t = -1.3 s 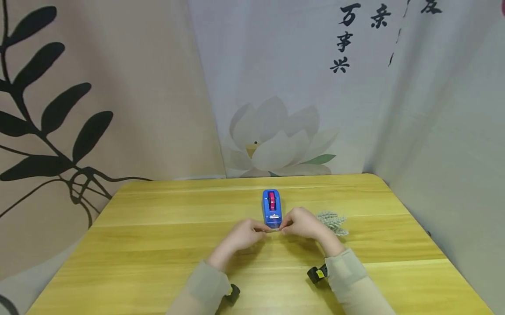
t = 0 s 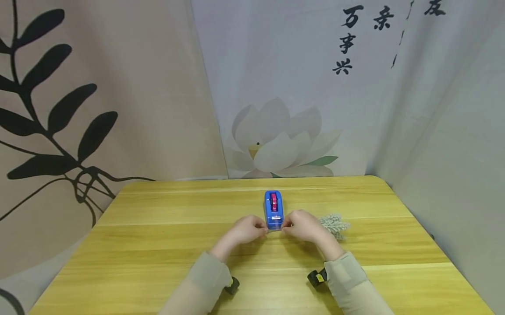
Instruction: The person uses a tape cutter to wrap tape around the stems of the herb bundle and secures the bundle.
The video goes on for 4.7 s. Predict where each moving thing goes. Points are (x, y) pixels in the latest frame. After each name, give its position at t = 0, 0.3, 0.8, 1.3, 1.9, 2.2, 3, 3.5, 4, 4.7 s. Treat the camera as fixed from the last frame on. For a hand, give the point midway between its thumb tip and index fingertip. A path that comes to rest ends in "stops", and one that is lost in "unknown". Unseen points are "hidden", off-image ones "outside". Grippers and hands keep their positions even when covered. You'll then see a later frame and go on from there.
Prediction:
left hand: (262, 232) (263, 232) (264, 232) (264, 230) (265, 231) (265, 228) (266, 201) stops

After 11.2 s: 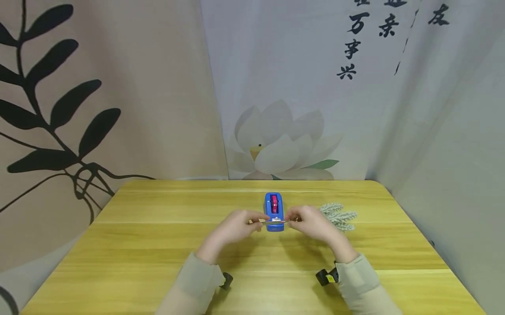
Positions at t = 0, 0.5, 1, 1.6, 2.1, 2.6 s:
pale green herb bundle: (332, 217) (333, 228) (333, 235) stops
left hand: (261, 222) (257, 238) (254, 247) stops
right hand: (282, 222) (282, 236) (282, 244) stops

